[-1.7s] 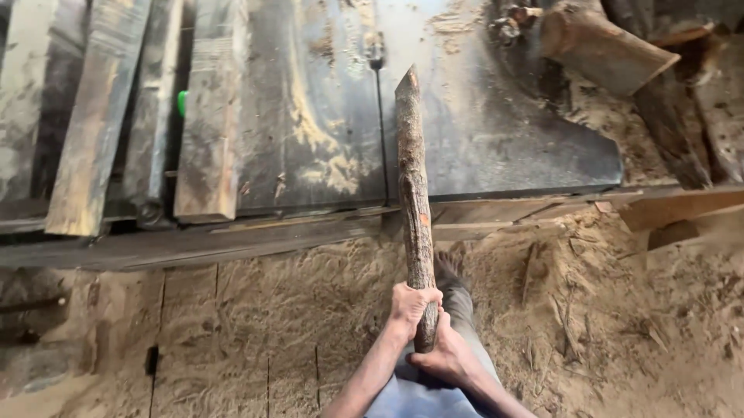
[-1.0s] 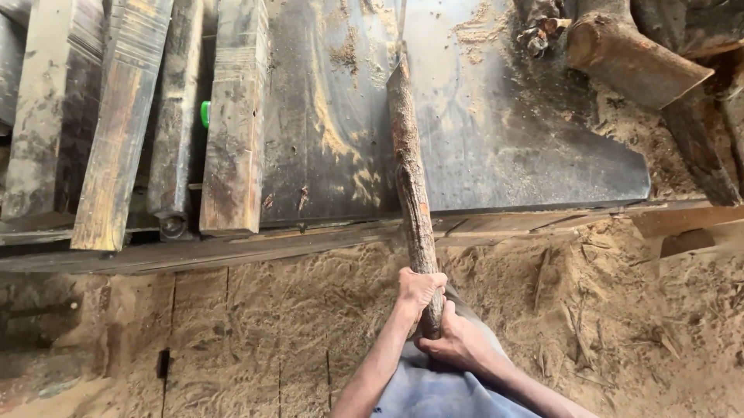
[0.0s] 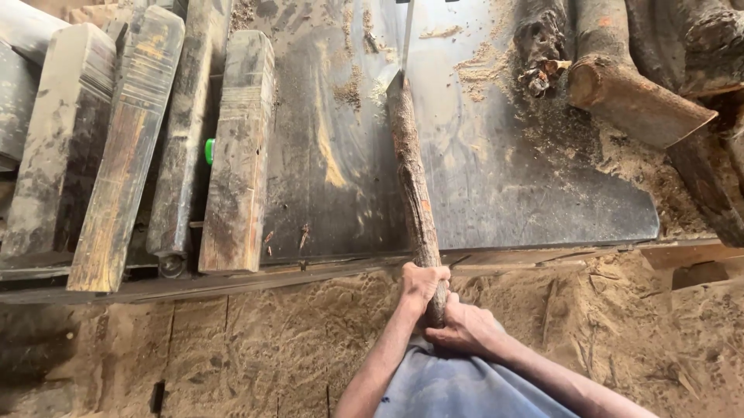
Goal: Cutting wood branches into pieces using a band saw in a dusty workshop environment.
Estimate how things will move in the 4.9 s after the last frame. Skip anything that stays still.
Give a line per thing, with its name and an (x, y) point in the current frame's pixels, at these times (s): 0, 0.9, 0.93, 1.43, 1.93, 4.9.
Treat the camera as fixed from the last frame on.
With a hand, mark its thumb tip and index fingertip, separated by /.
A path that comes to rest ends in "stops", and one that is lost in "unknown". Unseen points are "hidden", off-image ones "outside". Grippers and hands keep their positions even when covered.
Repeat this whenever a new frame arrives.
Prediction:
thin straight branch: (416, 195) (396, 168) (397, 170) (391, 162) (389, 148) (398, 53)
gnarled dark branch with white patch: (541, 44) (541, 44) (541, 44) hidden hidden (520, 57)
left hand: (447, 273)/(444, 273) (419, 217)/(393, 215) (421, 223)/(395, 221) (416, 253)/(405, 243) (408, 232)/(402, 224) unknown
right hand: (429, 334)/(448, 311) (418, 264)/(437, 245) (420, 264)/(439, 243) (422, 252)/(432, 230) (424, 240)/(417, 224) (481, 129)/(521, 100)

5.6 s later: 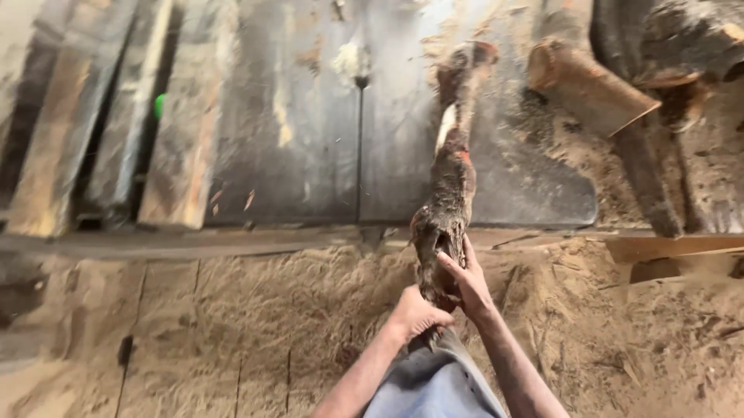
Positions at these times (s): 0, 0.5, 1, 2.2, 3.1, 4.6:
gnarled dark branch with white patch: (451, 180) (392, 214) (363, 196) (378, 150) (362, 145) (349, 107)
left hand: (452, 320)/(451, 300) (383, 382)/(399, 351) (375, 351)/(388, 326) (405, 300)/(379, 258) (384, 277)/(355, 237) (370, 227)/(356, 193)
right hand: (440, 258)/(457, 232) (384, 317)/(426, 272) (368, 291)/(401, 246) (367, 240)/(382, 213) (362, 229)/(399, 198) (347, 178)/(384, 156)

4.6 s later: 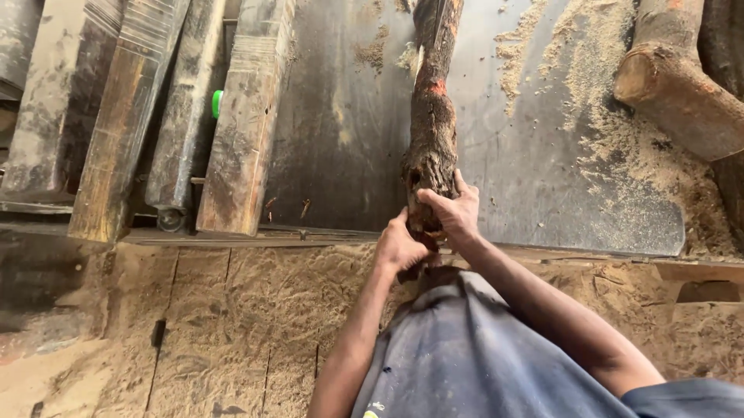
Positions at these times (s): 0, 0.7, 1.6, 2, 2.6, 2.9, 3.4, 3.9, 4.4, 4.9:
gnarled dark branch with white patch: (432, 116) (437, 118) (433, 91) (431, 76) (427, 62) (426, 54) (418, 56) (396, 53) (464, 43) (540, 32)
left hand: (439, 251)/(423, 209) (417, 228)/(405, 216) (410, 180)/(396, 169) (398, 141)/(389, 139) (385, 109)/(378, 110) (379, 102)/(378, 106) (367, 138)/(376, 149) (384, 182)/(374, 179) (390, 185)/(378, 185) (391, 186)/(377, 184)
right hand: (420, 194)/(456, 170) (464, 175)/(462, 163) (459, 132)/(455, 124) (458, 104)/(452, 99) (454, 73)/(451, 67) (452, 62)/(451, 56) (448, 42)/(440, 53) (465, 42)/(460, 53) unknown

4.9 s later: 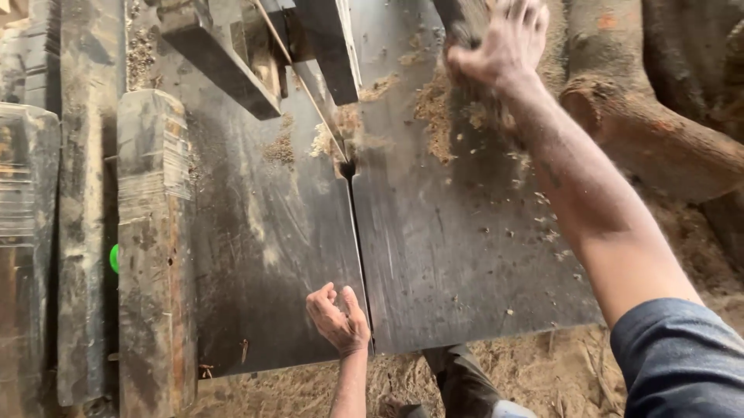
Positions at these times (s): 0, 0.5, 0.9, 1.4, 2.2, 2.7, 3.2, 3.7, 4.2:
gnarled dark branch with white patch: (477, 46) (450, 167) (420, 351) (375, 316) (354, 274) (360, 269) (364, 211) (345, 162) (335, 115)
left hand: (347, 286)/(333, 286) (370, 308)/(356, 311) outside/(433, 407) (383, 391)/(397, 361) (370, 343)/(360, 331) (407, 345)/(372, 332) (399, 296)/(378, 282) (373, 240)/(339, 241) (400, 309)/(373, 300)
right hand: (457, 46)/outside (438, 240)/(483, 193) outside/(444, 387) (381, 391)/(404, 334) (368, 334)/(396, 276) (553, 232)/(620, 191) (538, 202)/(600, 134) (515, 205)/(583, 134) (443, 256)/(446, 250)

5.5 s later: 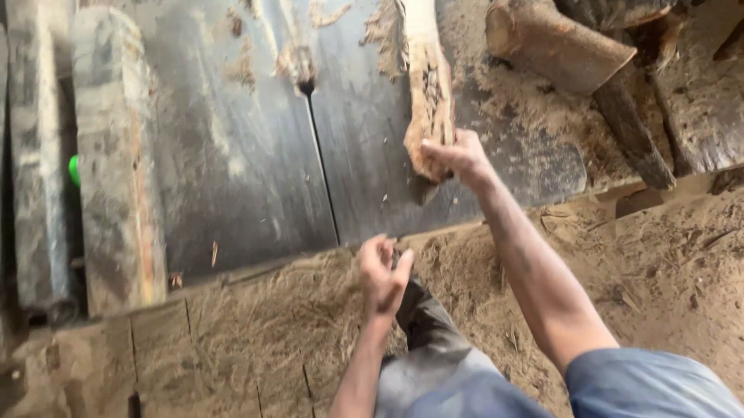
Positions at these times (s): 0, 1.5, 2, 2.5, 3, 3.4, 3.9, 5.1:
split branch half with orange marks: (428, 87) (309, 181) (315, 141) (305, 116) (288, 65) (288, 65) (288, 65) hidden
thick bent log: (541, 35) (541, 35) (541, 35) (541, 35) (541, 35) (541, 35) (523, 11) (350, 372)
left hand: (407, 253)/(386, 239) (338, 258)/(359, 249) (296, 236)/(319, 229) (281, 292)/(302, 292) (270, 378)/(285, 386) (384, 316)/(398, 308) (357, 316)/(346, 308) (405, 394)/(354, 345)
right hand: (426, 147)/(428, 145) (352, 304)/(359, 269) (337, 236)/(356, 204) (319, 178)/(345, 144) (403, 273)/(418, 235) (521, 189)/(559, 139) (521, 109)/(538, 50) outside/(457, 376)

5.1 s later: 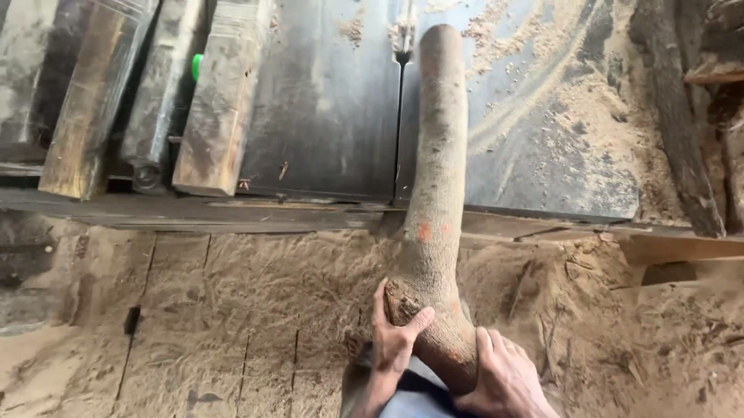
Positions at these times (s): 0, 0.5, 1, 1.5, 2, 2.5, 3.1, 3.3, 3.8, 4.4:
thick bent log: (432, 226) (396, 220) (399, 203) (392, 187) (387, 168) (398, 144) (394, 94) (394, 85) (393, 86) (396, 62)
left hand: (433, 310)/(390, 273) (409, 310)/(366, 279) (402, 290)/(360, 268) (399, 268)/(362, 248) (396, 243)/(363, 226) (405, 219)/(367, 206) (401, 166)/(370, 162) (400, 155)/(372, 150) (385, 174)/(367, 174) (385, 155)/(376, 151)
right hand: (459, 389)/(474, 325) (453, 402)/(456, 314) (447, 383)/(466, 305) (442, 362)/(462, 287) (439, 334)/(461, 266) (445, 301)/(462, 239) (443, 242)/(459, 194) (441, 227)/(455, 184) (469, 205)/(497, 192) (467, 176)/(487, 170)

